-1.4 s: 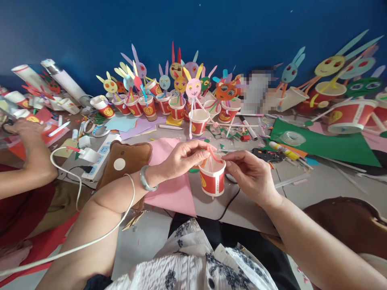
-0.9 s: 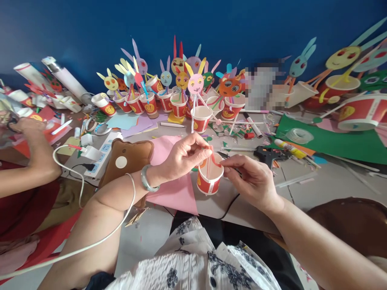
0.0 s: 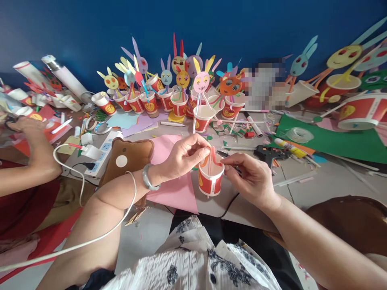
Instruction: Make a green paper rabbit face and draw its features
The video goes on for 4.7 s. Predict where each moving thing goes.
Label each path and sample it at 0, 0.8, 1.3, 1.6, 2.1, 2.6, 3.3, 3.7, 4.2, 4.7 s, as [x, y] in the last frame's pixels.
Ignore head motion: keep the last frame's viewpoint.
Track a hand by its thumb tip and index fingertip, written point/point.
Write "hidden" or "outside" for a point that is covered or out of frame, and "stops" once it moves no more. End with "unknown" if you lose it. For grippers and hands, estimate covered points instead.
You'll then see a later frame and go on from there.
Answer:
red paper cup with orange straws: [211, 176] [210, 174] [216, 187] [213, 194] [208, 194] [204, 191] [216, 163] [217, 160] [214, 159] [213, 155]
left hand: [213, 148]/[206, 152] [212, 148]/[206, 150] [224, 160]/[214, 160] [225, 168]/[216, 167] [217, 166]/[211, 169] [222, 164]/[212, 166] [209, 143]/[212, 137] [226, 158]/[230, 145] [219, 160]/[215, 132] [218, 151]/[219, 128]
right hand: [228, 164]/[221, 164] [221, 162]/[219, 159] [218, 168]/[227, 171] [213, 172]/[223, 178] [215, 169]/[222, 179] [212, 168]/[219, 178] [238, 148]/[235, 153] [238, 151]/[239, 145] [237, 146]/[235, 151] [231, 149]/[231, 147]

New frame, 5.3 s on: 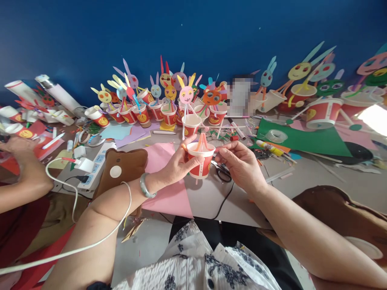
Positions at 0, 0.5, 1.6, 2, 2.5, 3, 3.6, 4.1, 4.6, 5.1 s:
red paper cup with orange straws: [200, 160] [197, 156] [184, 139] [185, 140] [185, 140] [190, 146] [194, 153] [194, 152] [193, 150] [190, 145]
purple thread snips: hidden hidden [218, 152] [221, 153] [216, 166] [205, 169] [201, 169] [202, 169] [201, 167] [219, 159]
left hand: [205, 156]/[204, 135] [202, 152]/[199, 144] [181, 124]/[187, 125] [180, 124]/[186, 126] [181, 124]/[185, 127] [191, 131]/[197, 133] [196, 138]/[203, 142] [195, 137]/[203, 140] [192, 134]/[200, 138] [193, 136]/[193, 135]
right hand: [220, 147]/[222, 151] [217, 148]/[219, 147] [224, 157]/[225, 159] [224, 157]/[228, 157] [212, 174]/[214, 175] [206, 165]/[205, 179] [201, 168]/[203, 179] [202, 169]/[206, 179] [202, 168]/[206, 178] [216, 164]/[222, 167]

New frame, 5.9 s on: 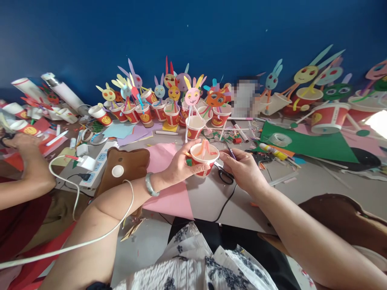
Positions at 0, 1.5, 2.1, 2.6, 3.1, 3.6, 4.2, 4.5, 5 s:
red paper cup with orange straws: [204, 158] [212, 169] [209, 167] [208, 173] [210, 175] [206, 179] [207, 174] stops
purple thread snips: [232, 153] [229, 158] [228, 159] [235, 156] [229, 160] [218, 163] [227, 153] [228, 162] [227, 163]
left hand: [208, 168]/[201, 141] [216, 187]/[215, 157] [213, 186]/[212, 161] [205, 192]/[216, 159] [213, 173]/[217, 167] [207, 165]/[202, 169] [206, 163]/[204, 164] stops
right hand: [216, 152]/[218, 157] [216, 159]/[220, 164] [213, 160]/[215, 156] [218, 156]/[219, 156] [214, 160]/[218, 164] [214, 172]/[216, 165] [216, 159]/[222, 164] [219, 174]/[221, 170] [216, 173]/[224, 174]

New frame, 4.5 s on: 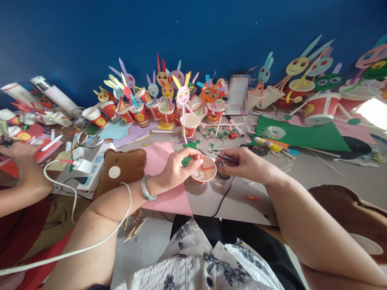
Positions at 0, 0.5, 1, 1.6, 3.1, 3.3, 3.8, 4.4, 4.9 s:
red paper cup with orange straws: [204, 170] [204, 170] [205, 170] [200, 169] [199, 161] [190, 150] [151, 121] [155, 130] [153, 126]
purple thread snips: [224, 157] [223, 158] [222, 157] [215, 158] [218, 152] [226, 149] [215, 154] [216, 151] [218, 150]
left hand: [202, 160]/[201, 159] [203, 160]/[200, 159] [203, 158]/[197, 160] [199, 171]/[199, 165] [204, 177]/[196, 134] [192, 159]/[186, 123] [157, 124]/[143, 107] [159, 132]/[150, 117] [158, 130]/[148, 118]
right hand: [215, 169]/[217, 166] [212, 169]/[221, 169] [212, 165]/[228, 166] [210, 168]/[219, 169] [209, 160]/[216, 162] [212, 151]/[215, 153] [208, 155]/[215, 157] [210, 152]/[219, 155] [211, 151]/[220, 154]

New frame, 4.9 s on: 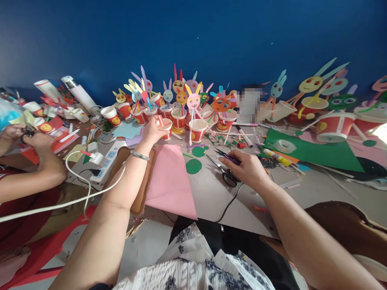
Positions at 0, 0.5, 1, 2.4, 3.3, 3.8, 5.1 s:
purple thread snips: [228, 157] [228, 157] [228, 151] [236, 160] [240, 162] stops
black-handled scissors: [226, 174] [226, 174] [226, 174] [226, 174] [221, 163] [231, 165] [231, 165]
left hand: [168, 133]/[160, 121] [172, 130]/[156, 110] [187, 134]/[180, 138] [192, 172]/[194, 160] [169, 159]/[172, 160] [177, 159]/[178, 156] [176, 158]/[178, 159]
right hand: [220, 158]/[228, 162] [220, 158]/[227, 162] [223, 153]/[229, 159] [226, 160]/[230, 158] [215, 169]/[216, 169] [194, 189]/[190, 170] [200, 187]/[194, 178]

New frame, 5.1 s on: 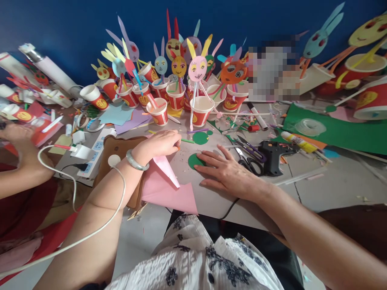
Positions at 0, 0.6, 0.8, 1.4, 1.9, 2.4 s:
green paper circle: hidden [209, 155] [211, 155] [217, 154] stops
left hand: [174, 147]/[176, 147] [172, 147]/[175, 150] [174, 147]/[178, 150] [171, 146]/[175, 147] [176, 147]/[177, 149] [190, 150]/[192, 151]
right hand: [202, 179]/[194, 169] [206, 174]/[202, 162] [199, 189]/[192, 168] [203, 184]/[202, 171] [203, 184]/[200, 167] [206, 166]/[206, 162]

